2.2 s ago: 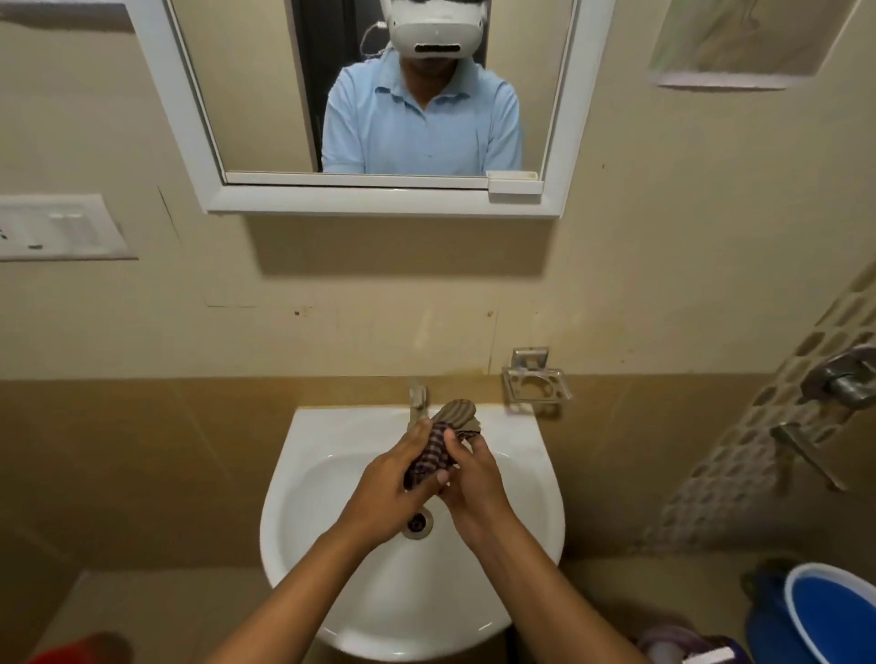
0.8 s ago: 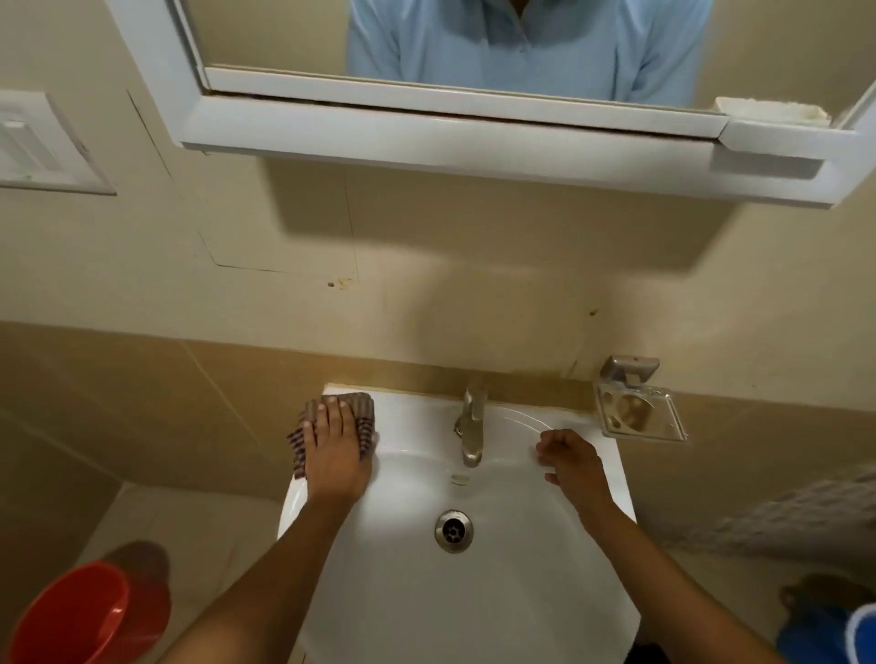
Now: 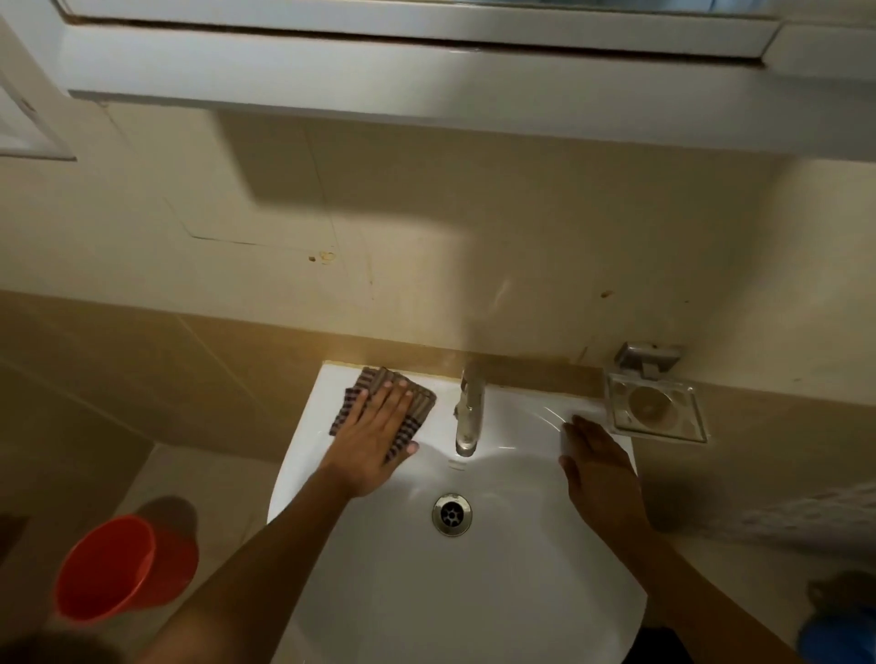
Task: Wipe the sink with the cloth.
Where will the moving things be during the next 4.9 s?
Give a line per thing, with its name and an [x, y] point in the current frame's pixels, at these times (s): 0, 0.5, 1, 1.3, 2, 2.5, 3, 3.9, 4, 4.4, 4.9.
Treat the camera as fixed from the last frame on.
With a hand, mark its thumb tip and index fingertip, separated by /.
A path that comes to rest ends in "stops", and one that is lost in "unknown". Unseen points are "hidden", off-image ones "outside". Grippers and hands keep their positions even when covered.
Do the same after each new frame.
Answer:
dark brown checked cloth: [383, 408] [366, 402] [438, 452] [503, 451] [600, 450] [609, 613] outside [314, 493] [311, 516] [364, 626] [531, 592]
left hand: [415, 441]/[402, 390] [410, 424]/[380, 375] [482, 487]/[456, 429] [550, 481]/[516, 421] [661, 488]/[635, 424] outside/[636, 575] outside [345, 542]/[342, 484] [347, 560]/[341, 502] outside/[400, 607] [585, 623]/[534, 570]
right hand: [569, 467]/[572, 434] [583, 472]/[588, 438] [602, 483]/[598, 446] [603, 476]/[598, 439] [653, 503]/[644, 495] [646, 559]/[640, 539] [566, 662]/[565, 635] outside outside/[547, 658] [612, 636]/[610, 607] [612, 624]/[615, 596]

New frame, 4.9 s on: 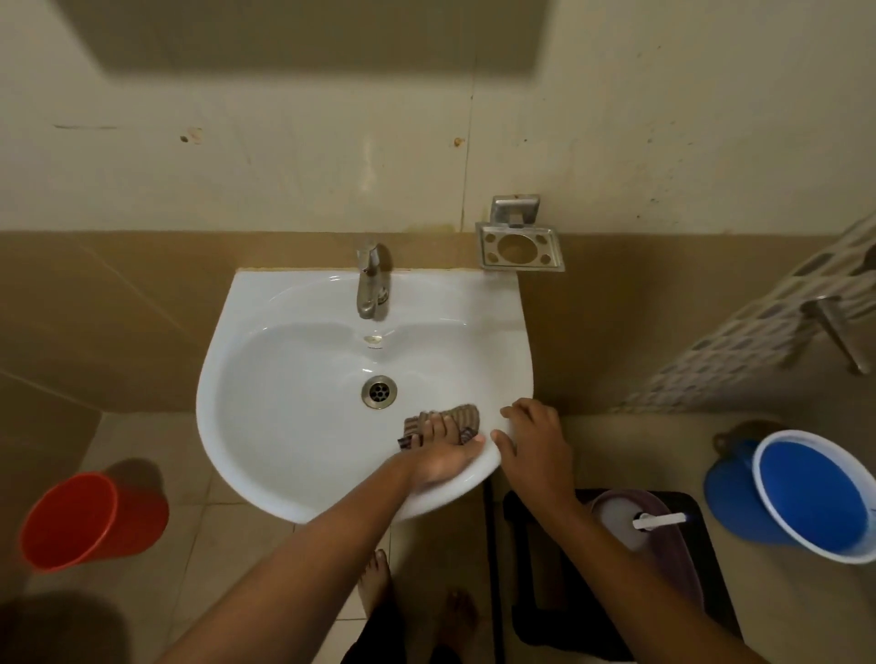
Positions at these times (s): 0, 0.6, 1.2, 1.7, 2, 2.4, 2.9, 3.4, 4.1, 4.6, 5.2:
dark brown checked cloth: [441, 426] [450, 357] [307, 335] [389, 374] [442, 405] [336, 387] [333, 431] [446, 443] [273, 485] [219, 436] [333, 525]
left hand: [481, 435]/[446, 414] [454, 300]/[439, 346] [276, 302]/[294, 327] [430, 375]/[391, 362] [464, 434]/[460, 396] [345, 416]/[352, 397] [355, 455]/[354, 423] [468, 461]/[462, 426] [284, 527]/[288, 473] [191, 410]/[229, 424] [326, 495]/[353, 490]
right hand: [499, 428]/[503, 410] [501, 433]/[505, 420] [505, 432]/[502, 421] [503, 436]/[500, 421] [502, 430]/[500, 421] [504, 425]/[500, 419] [503, 428]/[497, 415] [510, 435]/[502, 426] [513, 459]/[499, 438] [420, 478]/[418, 453] [350, 503]/[370, 482]

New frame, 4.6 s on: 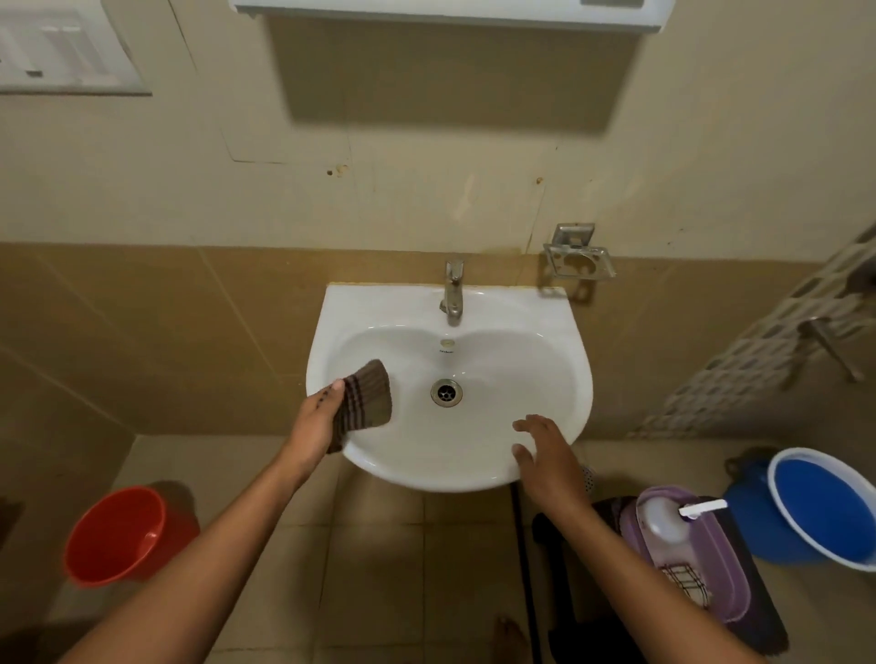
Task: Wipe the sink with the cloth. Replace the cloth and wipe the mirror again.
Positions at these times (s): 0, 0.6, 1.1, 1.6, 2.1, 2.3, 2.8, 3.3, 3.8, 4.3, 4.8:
dark brown checked cloth: [360, 401] [469, 470] [704, 483] [837, 546] [764, 548] [729, 541] [698, 533] [686, 532] [722, 541] [734, 577] [709, 585]
cream plaid cloth: [684, 585] [684, 585] [684, 585] [684, 585] [684, 585] [684, 585] [684, 585] [676, 581] [759, 592] [788, 663] [762, 651]
left hand: [342, 376]/[365, 392] [469, 436]/[482, 438] [677, 416]/[707, 467] [818, 502]/[817, 518] [746, 550]/[739, 544] [717, 533]/[723, 528] [683, 538]/[689, 531] [669, 537]/[679, 531] [702, 543]/[704, 539] [711, 576]/[717, 572] [684, 583]/[681, 573]
right hand: [517, 444]/[513, 425] [483, 447]/[490, 436] [657, 467]/[662, 466] [791, 547]/[787, 528] [748, 558]/[758, 551] [747, 581]/[743, 577] [667, 568]/[673, 551] [672, 567]/[667, 556] [758, 587]/[758, 580] [798, 650]/[778, 641] [765, 642]/[755, 631]

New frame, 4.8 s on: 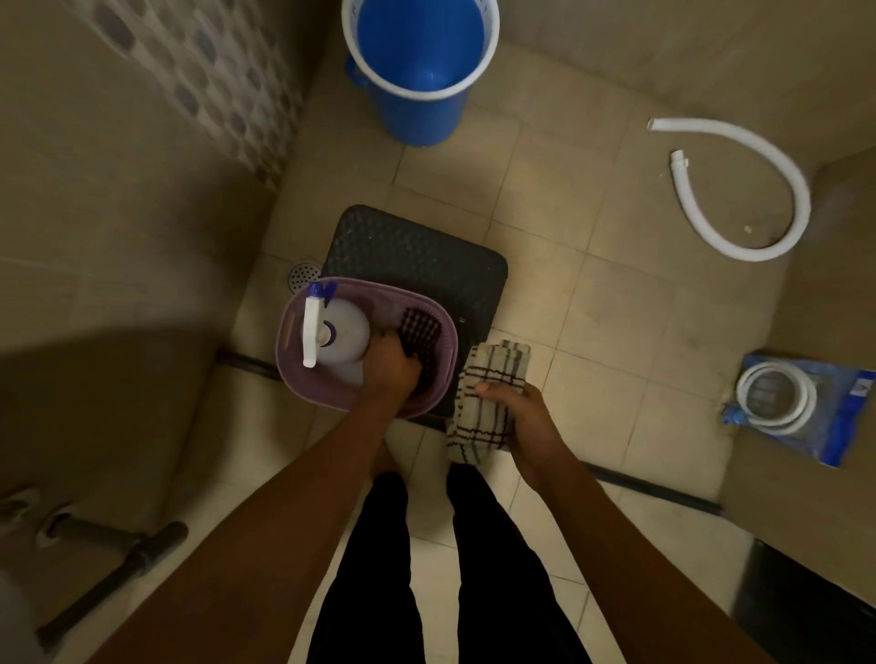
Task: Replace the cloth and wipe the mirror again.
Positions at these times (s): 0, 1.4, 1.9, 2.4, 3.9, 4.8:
dark brown checked cloth: [418, 342] hidden hidden outside hidden hidden
cream plaid cloth: [486, 400] [435, 420] outside hidden hidden hidden
left hand: [409, 353]/[402, 339] [434, 399]/[426, 369] [122, 652]/[125, 597] unknown
right hand: [479, 391]/[469, 374] [424, 434]/[401, 370] outside/[131, 593] outside unknown

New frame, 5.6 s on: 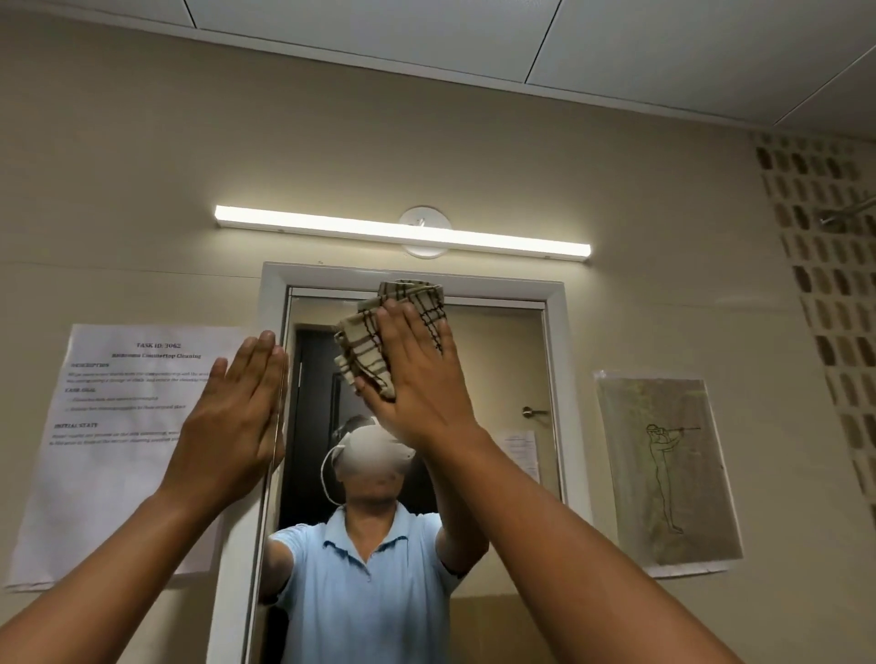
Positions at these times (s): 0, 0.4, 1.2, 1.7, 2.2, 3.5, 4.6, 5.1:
cream plaid cloth: [390, 335] [514, 333] [364, 325] [311, 334] [374, 365] [325, 330] [482, 434] [494, 500]
left hand: [274, 409]/[277, 347] [273, 408]/[278, 347] [271, 411]/[277, 348] [265, 415]/[261, 357] [245, 450]/[259, 383] [245, 468]/[253, 400] [241, 520]/[258, 441] [232, 527]/[253, 448]
right hand: [362, 375]/[386, 310] [477, 354]/[518, 308] [319, 357]/[359, 300] [272, 381]/[293, 316] [363, 422]/[364, 353] [301, 379]/[308, 315] [451, 476]/[478, 413] [434, 522]/[494, 475]

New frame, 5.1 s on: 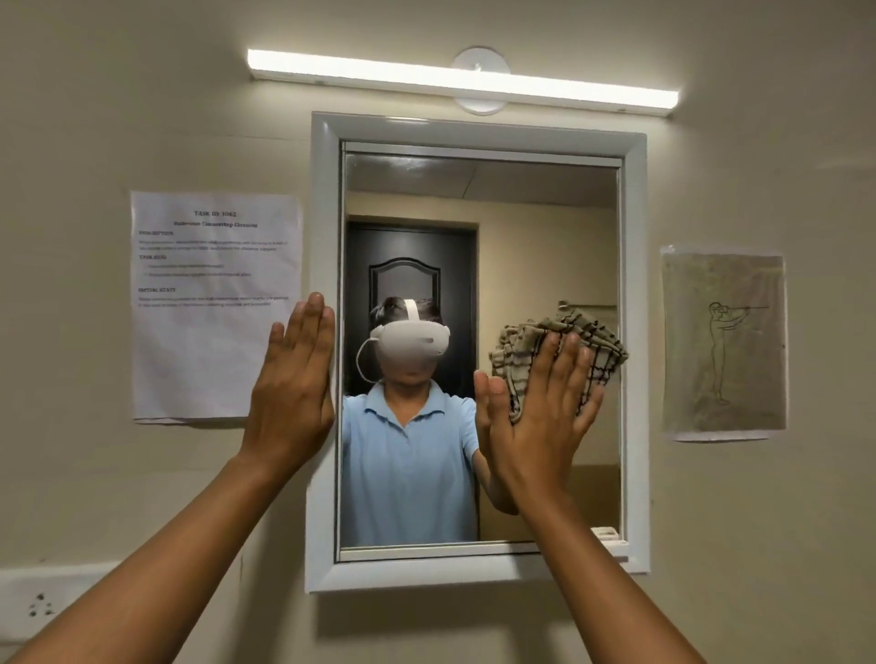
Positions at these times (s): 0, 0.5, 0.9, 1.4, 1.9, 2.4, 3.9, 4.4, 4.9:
cream plaid cloth: [556, 359] [383, 331] [390, 416] [507, 371] [589, 396] [464, 388] [596, 467] [573, 475] [370, 530]
left hand: [313, 375]/[324, 306] [315, 377]/[312, 319] [320, 416]/[324, 354] [338, 429]/[331, 361] [346, 407]/[340, 345] [333, 422]/[334, 357] [336, 485]/[328, 422] [331, 489]/[328, 425] [316, 519]/[322, 453]
right hand: [498, 376]/[556, 338] [336, 365]/[369, 309] [374, 461]/[374, 398] [474, 415]/[490, 353] [539, 427]/[589, 374] [412, 429]/[454, 368] [555, 475]/[611, 450] [526, 502]/[576, 456] [370, 580]/[344, 525]

